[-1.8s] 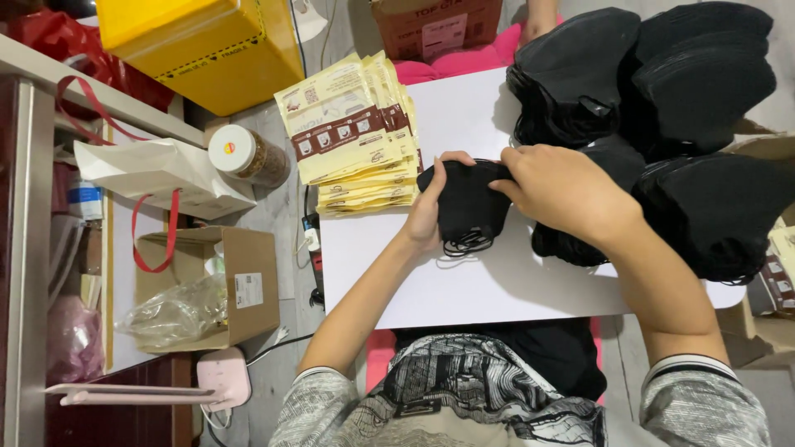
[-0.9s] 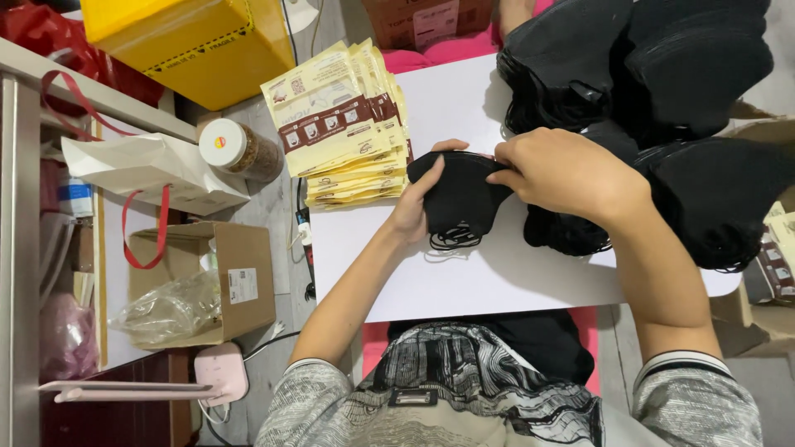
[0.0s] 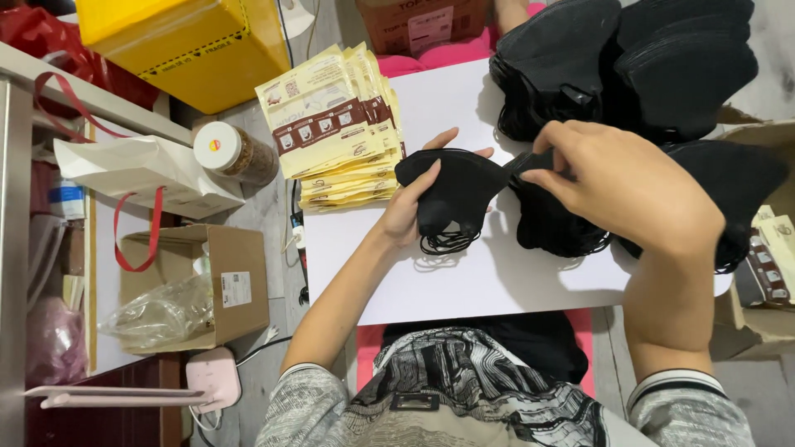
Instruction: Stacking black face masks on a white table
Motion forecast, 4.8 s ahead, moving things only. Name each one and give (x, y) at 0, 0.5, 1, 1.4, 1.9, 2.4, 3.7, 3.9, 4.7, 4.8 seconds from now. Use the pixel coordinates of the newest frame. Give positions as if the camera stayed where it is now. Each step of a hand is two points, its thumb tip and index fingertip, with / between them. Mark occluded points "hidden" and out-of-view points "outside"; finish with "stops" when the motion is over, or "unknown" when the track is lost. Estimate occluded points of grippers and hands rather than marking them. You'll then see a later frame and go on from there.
black face mask: hidden (556, 171) (556, 171) (556, 171) (556, 171) (556, 170) (569, 170) (571, 177) (506, 280) (481, 284)
left hand: (440, 163)/(457, 133) (435, 152)/(451, 152) (436, 159)/(455, 155) (435, 150)/(458, 143) (434, 148)/(458, 141) (428, 152)/(451, 146) (428, 156)/(449, 155) (429, 157)/(450, 155) (435, 161)/(465, 164) (435, 162)/(467, 166)
right hand: (528, 179)/(543, 161) (574, 187)/(580, 170) (570, 181)/(575, 143) (564, 182)/(579, 136) (562, 179)/(587, 127) (562, 183)/(580, 135) (590, 191)/(590, 194) (600, 195)/(605, 206) (539, 256)/(528, 250) (511, 259)/(499, 258)

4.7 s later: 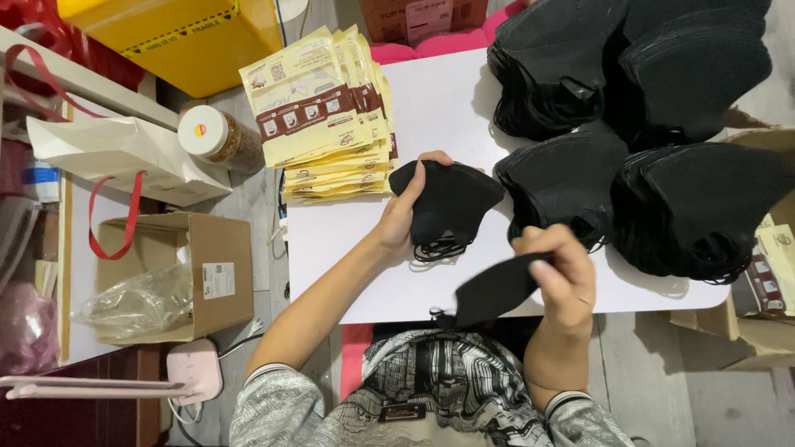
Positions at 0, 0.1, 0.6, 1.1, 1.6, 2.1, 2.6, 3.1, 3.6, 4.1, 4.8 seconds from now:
black face mask: (497, 289) (470, 293) (438, 229) (441, 223) (444, 221) (450, 219) hidden hidden hidden hidden hidden
left hand: (425, 160)/(458, 165) (425, 161)/(460, 167) (422, 166)/(465, 177) (381, 160)/(472, 177) (415, 176)/(478, 183) (441, 180)/(467, 181) (429, 185)/(447, 175) (442, 189)/(450, 176) (439, 188)/(451, 182) (439, 201)/(465, 163) (441, 191)/(469, 163)
right hand: (534, 267)/(522, 259) (502, 270)/(490, 268) (466, 227)/(472, 221) (479, 209)/(491, 216) (479, 204)/(495, 210) (488, 201)/(513, 187) (487, 209)/(495, 214) (483, 210)/(491, 216) (484, 210)/(491, 222) (489, 206)/(495, 221) (493, 203)/(509, 197)

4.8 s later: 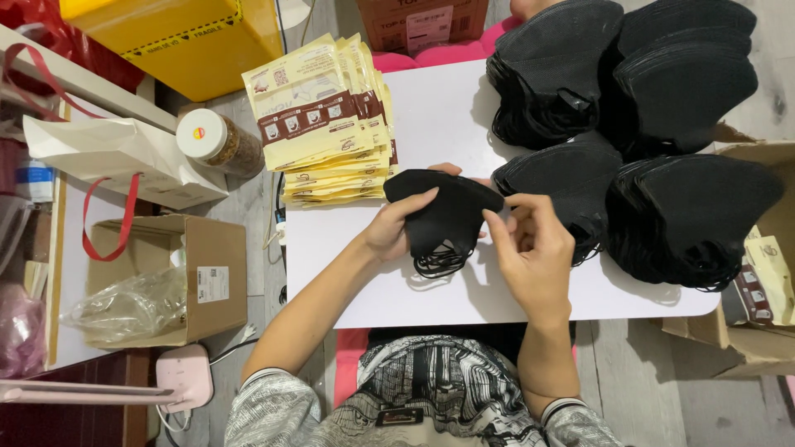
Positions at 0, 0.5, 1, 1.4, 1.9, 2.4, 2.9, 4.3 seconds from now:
left hand: (441, 197)/(468, 170) (442, 185)/(461, 163) (443, 180)/(462, 165) (440, 177)/(457, 160) (442, 173)/(459, 155) (438, 173)/(457, 154) (439, 174)/(458, 155) (434, 175)/(450, 162)
right hand: (491, 210)/(508, 205) (552, 190)/(556, 184) (561, 193)/(567, 168) (558, 195)/(576, 161) (558, 194)/(578, 156) (556, 193)/(574, 156) (556, 194)/(575, 157) (576, 196)/(598, 192)

